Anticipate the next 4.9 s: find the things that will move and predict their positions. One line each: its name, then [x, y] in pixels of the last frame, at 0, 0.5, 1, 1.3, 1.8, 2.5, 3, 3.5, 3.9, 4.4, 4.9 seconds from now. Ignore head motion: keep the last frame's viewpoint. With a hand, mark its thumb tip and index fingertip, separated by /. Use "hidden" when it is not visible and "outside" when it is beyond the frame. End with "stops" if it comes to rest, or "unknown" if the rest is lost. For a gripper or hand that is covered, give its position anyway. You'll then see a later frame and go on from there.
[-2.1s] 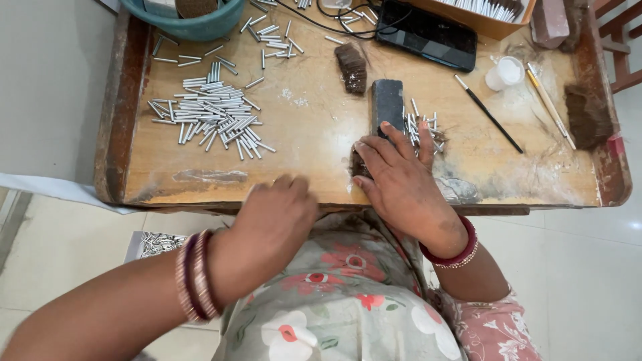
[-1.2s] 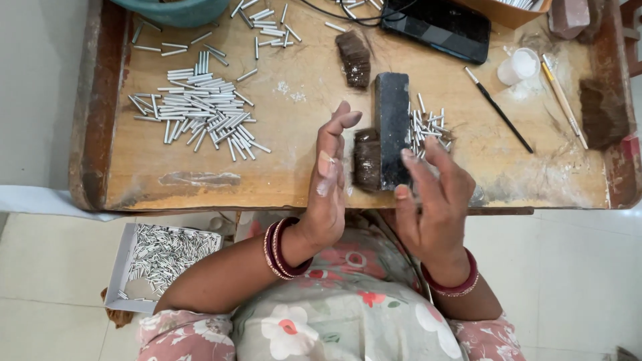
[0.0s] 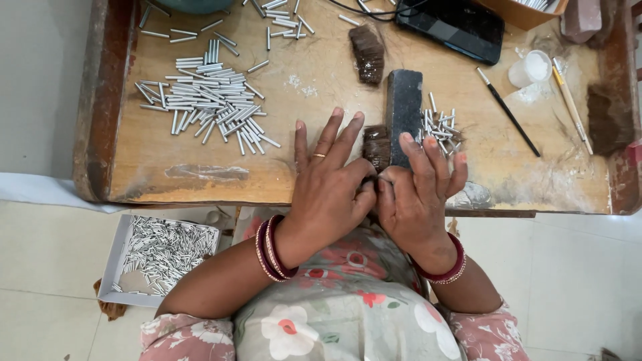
small silver tube: hidden hidden hidden hidden hidden [440, 217] [425, 202] [429, 210] [431, 216] [422, 221] [420, 218]
left hand: [367, 187]/[365, 176] [409, 200]/[399, 203] [401, 208]/[394, 211] [397, 209]/[393, 216] [247, 87]/[253, 72] [442, 229]/[442, 218] [410, 195]/[415, 192] [412, 205]/[417, 201] [413, 211]/[420, 202] [410, 219]/[415, 211] [407, 218]/[408, 214]
right hand: [384, 177]/[389, 175] [413, 202]/[417, 190] [408, 235]/[421, 193] [399, 205]/[413, 202] [464, 212]/[467, 199] [473, 219]/[471, 210] [451, 216]/[448, 204] [439, 223]/[453, 221] [437, 220]/[452, 220] [420, 218]/[433, 215] [422, 215]/[435, 219]

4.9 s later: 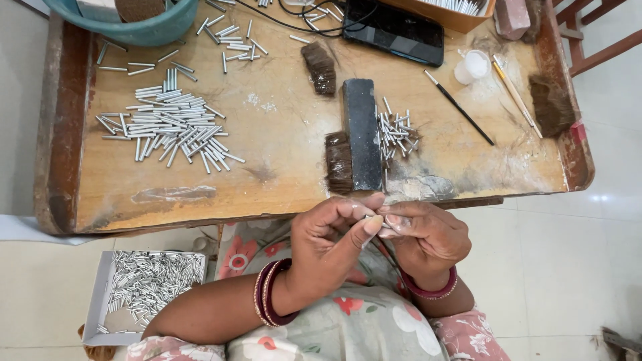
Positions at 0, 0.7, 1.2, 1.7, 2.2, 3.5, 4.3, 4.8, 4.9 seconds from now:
left hand: [369, 224]/[370, 219] [366, 206]/[341, 136] [321, 201]/[314, 162] [330, 202]/[326, 194] [367, 210]/[361, 212] [218, 132]/[221, 129] [300, 154]/[303, 142] [373, 204]/[376, 200] [372, 205]/[376, 200]
right hand: [384, 219]/[395, 221] [370, 193]/[378, 178] [340, 190]/[343, 191] [358, 191]/[361, 185] [383, 213]/[388, 205] [413, 210]/[419, 202] [408, 216]/[411, 209] stops

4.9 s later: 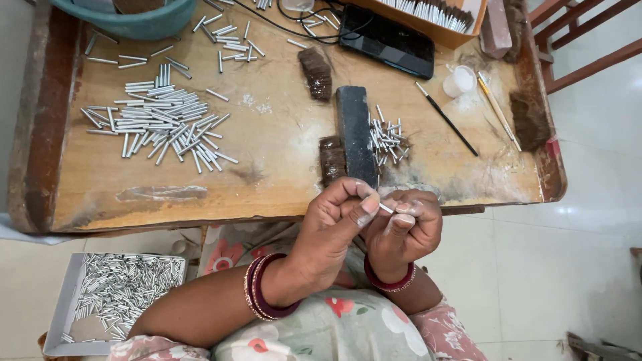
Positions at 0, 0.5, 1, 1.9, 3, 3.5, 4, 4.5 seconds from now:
small silver tube: [385, 209] [387, 217] [389, 222] [280, 142] [248, 155] stops
left hand: [368, 203]/[371, 199] [372, 215]/[375, 207] [372, 219]/[375, 211] [275, 147]/[264, 140] [297, 180]/[299, 152] [326, 194]/[322, 178] [331, 186]/[330, 126] [317, 200]/[317, 137]
right hand: [403, 218]/[404, 209] [383, 239]/[409, 211] [387, 223]/[409, 216] [386, 254]/[388, 250] [338, 185]/[345, 180] [353, 182]/[357, 178] [520, 183]/[528, 180] [365, 187]/[368, 171]

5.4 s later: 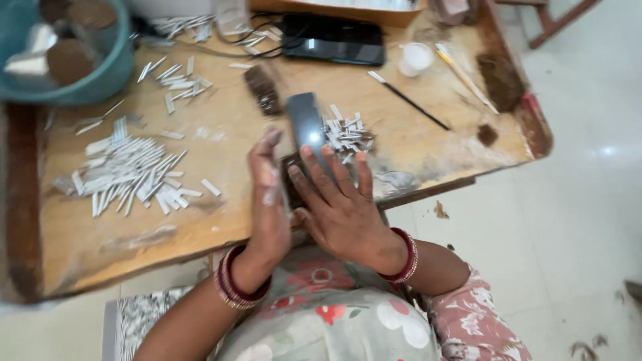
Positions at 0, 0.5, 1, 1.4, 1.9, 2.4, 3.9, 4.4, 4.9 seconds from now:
small brown hair clump: [487, 134] [487, 131] [526, 121] [515, 129] stops
left hand: [270, 175]/[281, 136] [236, 170]/[222, 150] [246, 170]/[240, 154] [245, 175]/[237, 156] [265, 185]/[251, 161] [267, 185]/[252, 162] [285, 214]/[266, 178] [301, 212]/[295, 204] [324, 225]/[321, 224]
right hand: [310, 201]/[307, 162] [481, 140]/[493, 125] [510, 126]/[526, 109] [411, 120]/[412, 105] [427, 60]/[433, 54] [430, 36]/[436, 37] [312, 200]/[318, 200] [316, 197]/[321, 196] [336, 221]/[347, 214]

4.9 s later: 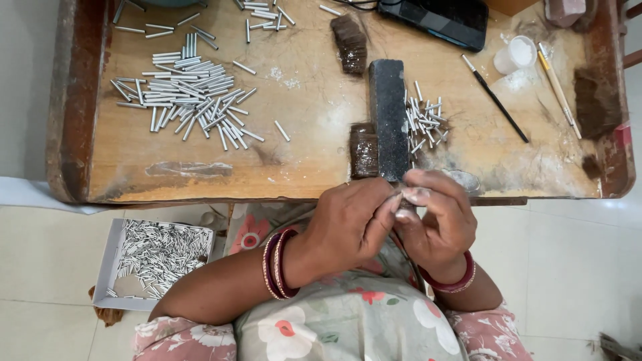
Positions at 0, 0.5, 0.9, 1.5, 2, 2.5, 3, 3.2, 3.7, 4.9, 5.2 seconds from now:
small silver tube: [282, 130] [282, 130] [337, 156] [415, 192] [417, 201] [419, 205] [419, 212] [414, 203] hidden hidden hidden
left hand: [396, 204]/[390, 201] [376, 183]/[362, 178] [281, 137]/[283, 121] [400, 183]/[401, 183] [398, 193]/[403, 192] [399, 203]/[404, 197] [401, 210]/[408, 202] [401, 208]/[403, 196] [394, 191]/[360, 124] [384, 200]/[378, 179] [398, 206]/[391, 204]
right hand: [401, 204]/[413, 200] [412, 197]/[414, 199] [445, 209]/[448, 198] [438, 206]/[435, 196] [436, 205]/[451, 209] [423, 206]/[435, 209] [412, 206]/[429, 204] [411, 201]/[426, 198] [403, 175]/[413, 165] [409, 207]/[420, 200] [400, 213]/[411, 198]

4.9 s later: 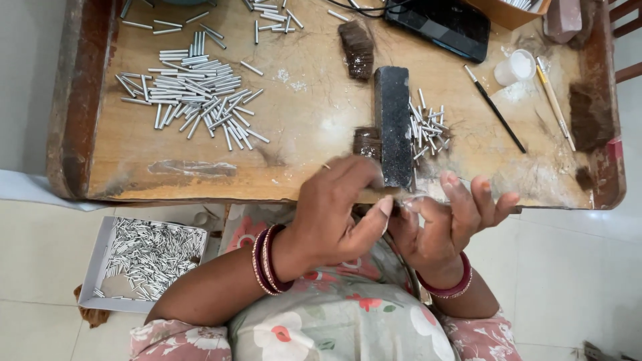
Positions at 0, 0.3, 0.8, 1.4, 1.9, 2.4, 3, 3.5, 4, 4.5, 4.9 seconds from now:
small silver tube: hidden hidden hidden hidden [429, 205] [426, 208] [426, 219] [416, 218] hidden hidden hidden
left hand: [385, 203]/[379, 182] [399, 209]/[391, 208] [342, 156]/[344, 148] [370, 172]/[377, 158] [414, 196]/[416, 194] [413, 206]/[414, 199] [412, 216]/[414, 210] [406, 218]/[406, 214] [350, 179]/[342, 114] [352, 172]/[338, 126] [364, 189]/[361, 170]
right hand: [408, 211]/[418, 205] [398, 216]/[409, 202] [432, 212]/[434, 203] [435, 216]/[437, 202] [447, 219]/[449, 206] [415, 224]/[450, 204] [425, 214]/[438, 212] [418, 214]/[434, 216] [410, 177]/[422, 163] [376, 179]/[380, 178] [377, 178]/[383, 173]

